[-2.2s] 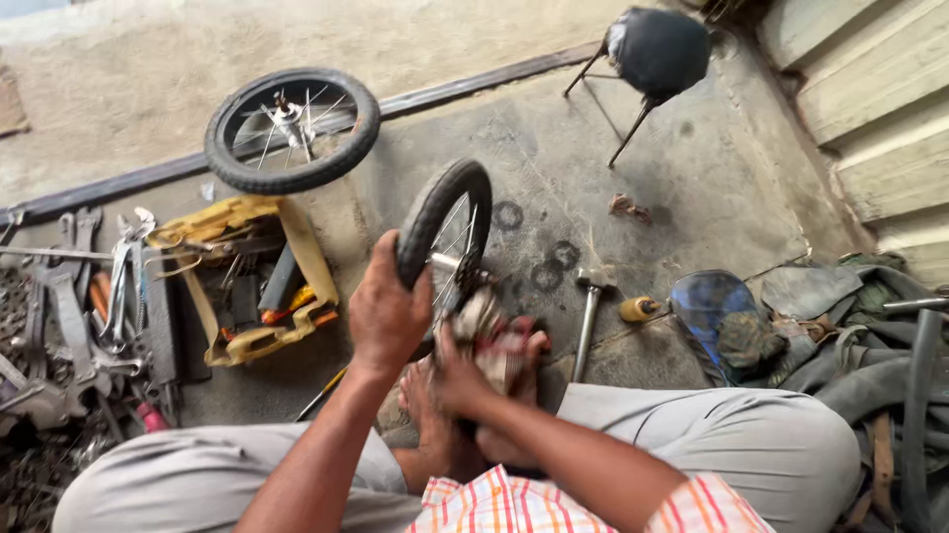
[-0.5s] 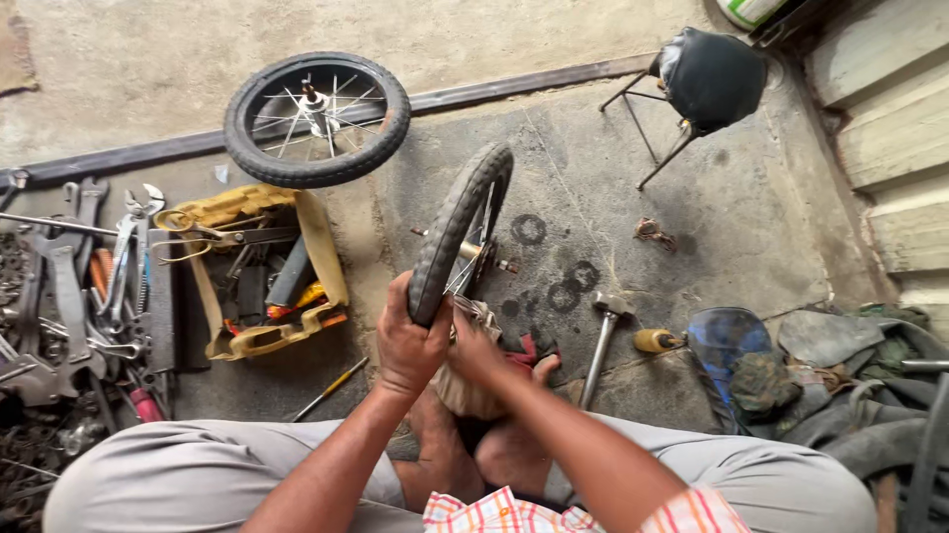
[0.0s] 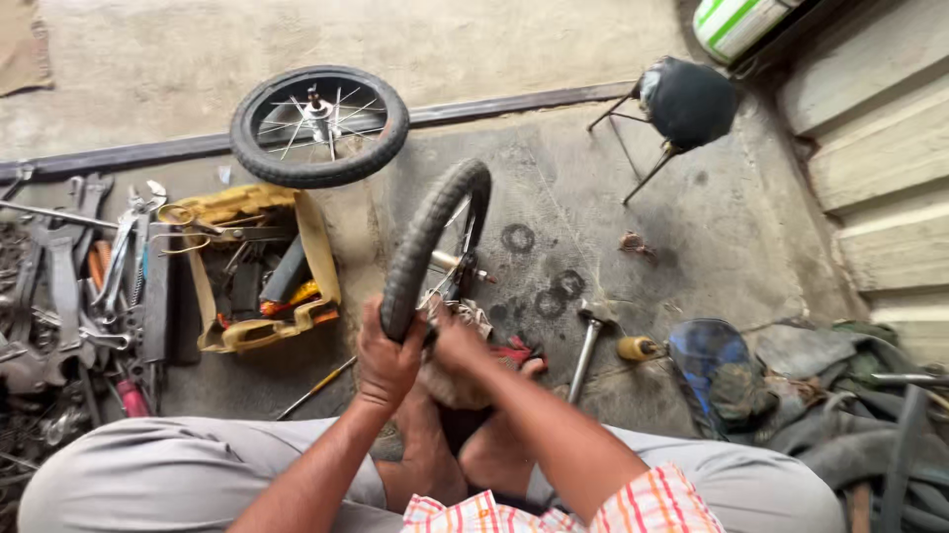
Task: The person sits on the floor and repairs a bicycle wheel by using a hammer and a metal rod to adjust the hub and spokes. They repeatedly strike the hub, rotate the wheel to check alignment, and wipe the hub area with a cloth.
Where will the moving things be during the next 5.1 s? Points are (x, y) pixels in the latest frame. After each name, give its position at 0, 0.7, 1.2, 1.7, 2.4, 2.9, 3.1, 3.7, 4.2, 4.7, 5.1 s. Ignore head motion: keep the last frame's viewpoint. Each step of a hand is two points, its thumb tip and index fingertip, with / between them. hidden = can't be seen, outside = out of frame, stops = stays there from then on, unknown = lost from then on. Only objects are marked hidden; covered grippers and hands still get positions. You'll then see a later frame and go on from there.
small spoked bicycle wheel with black tyre: (440, 256) (451, 215) (455, 229) (460, 257) (441, 245) (459, 257) (454, 247) (460, 261) (474, 247) (446, 263) (436, 266)
dirty beige and red rag: (463, 363) (462, 331) (450, 374) (463, 372) (449, 364) (454, 373) (441, 380) (453, 386) (475, 371) (441, 389) (426, 389)
left hand: (419, 310)/(392, 294) (426, 266)/(398, 252) (433, 244)/(409, 242) (432, 286)/(408, 276) (428, 293)/(398, 289) (439, 289)/(401, 272) (440, 276)/(411, 264) (441, 309)/(422, 288) (452, 319)/(421, 287) (437, 291)/(408, 234) (422, 295)/(397, 241)
right hand: (437, 344)/(443, 300) (458, 273)/(463, 277) (443, 345)/(451, 292) (430, 338)/(448, 297) (432, 369)/(440, 321) (440, 317)/(448, 310) (428, 347)/(428, 316) (425, 361)/(429, 331) (461, 303)/(469, 293) (449, 372)/(442, 321) (432, 381)/(431, 334)

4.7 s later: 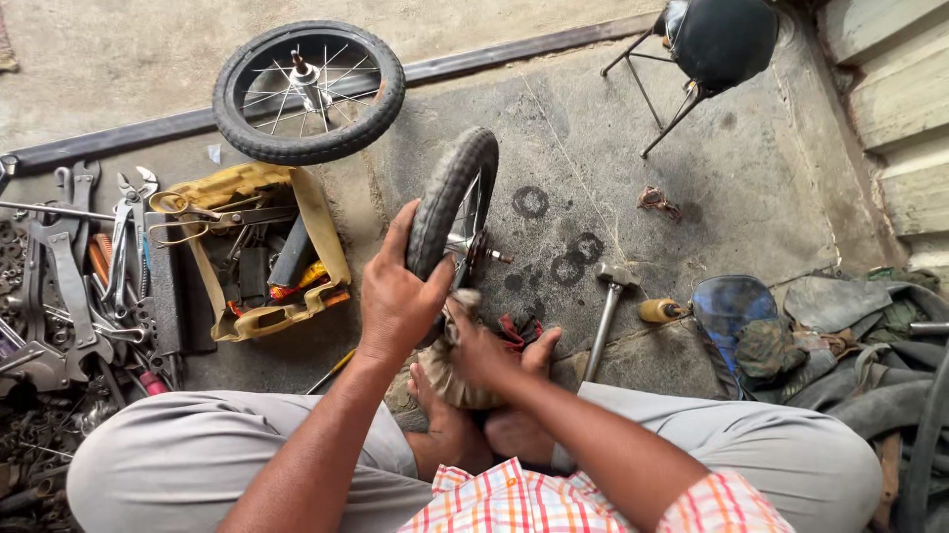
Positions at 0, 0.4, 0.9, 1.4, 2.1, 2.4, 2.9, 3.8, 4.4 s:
small spoked bicycle wheel with black tyre: (455, 237) (444, 239) (463, 262) (459, 243) (467, 245) (462, 235) (483, 257) (483, 215) (488, 227)
dirty beige and red rag: (457, 363) (442, 364) (456, 394) (472, 361) (464, 381) (481, 353) (481, 378) (479, 345) (476, 354)
left hand: (447, 265)/(416, 209) (432, 269)/(405, 216) (452, 299)/(421, 245) (465, 241)/(428, 219) (461, 287)/(433, 262) (458, 287)/(422, 267) (463, 283)/(434, 251) (460, 231)/(426, 228) (468, 268)/(438, 256)
right hand: (464, 347)/(455, 296) (448, 356)/(445, 310) (447, 356)/(446, 332) (459, 315)/(473, 296) (464, 352)/(458, 313) (485, 300)/(469, 263) (472, 330)/(466, 307) (487, 310)/(479, 266) (468, 309)/(462, 282)

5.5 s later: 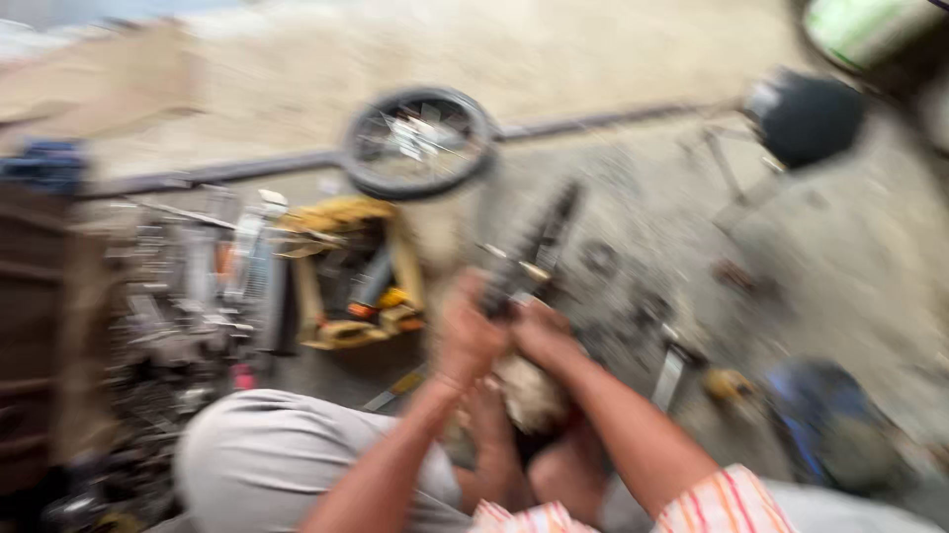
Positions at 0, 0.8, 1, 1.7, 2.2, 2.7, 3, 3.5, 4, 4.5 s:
small spoked bicycle wheel with black tyre: (529, 256) (510, 273) (513, 299) (520, 266) (551, 286) (569, 298) (562, 346) (563, 338) (559, 368) (570, 380)
dirty beige and red rag: (531, 388) hidden hidden (514, 404) (527, 407) (586, 382) (703, 360) (616, 345) (611, 359) hidden
left hand: (502, 309)/(488, 285) (509, 323)/(474, 297) (520, 325)/(482, 275) (495, 292)/(479, 257) (516, 320)/(502, 284) (526, 332)/(528, 287) (516, 315)/(550, 280) (623, 305)/(612, 294) (631, 290)/(620, 292) (659, 326)/(637, 328)
right hand: (509, 334)/(512, 312) (490, 338)/(495, 312) (497, 321)/(498, 295) (535, 373)/(523, 321) (515, 352)/(514, 317) (633, 367)/(644, 338) (758, 340)/(773, 317) (594, 381)/(592, 366) (589, 418)/(584, 390) (581, 416)/(575, 383)

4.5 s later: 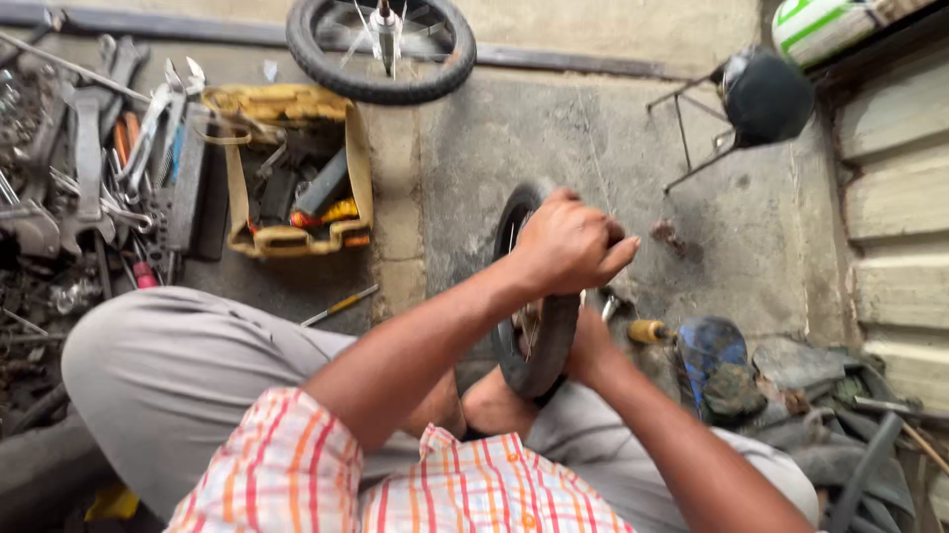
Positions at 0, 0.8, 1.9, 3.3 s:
small spoked bicycle wheel with black tyre: (535, 296) (542, 294) (520, 300) (511, 325)
left hand: (634, 247)/(608, 251) (642, 247)/(613, 253) (549, 165)/(515, 211) (580, 214)/(541, 242)
right hand: (532, 339)/(529, 308) (534, 330)/(527, 299) (572, 327)/(574, 320) (507, 355)/(503, 327)

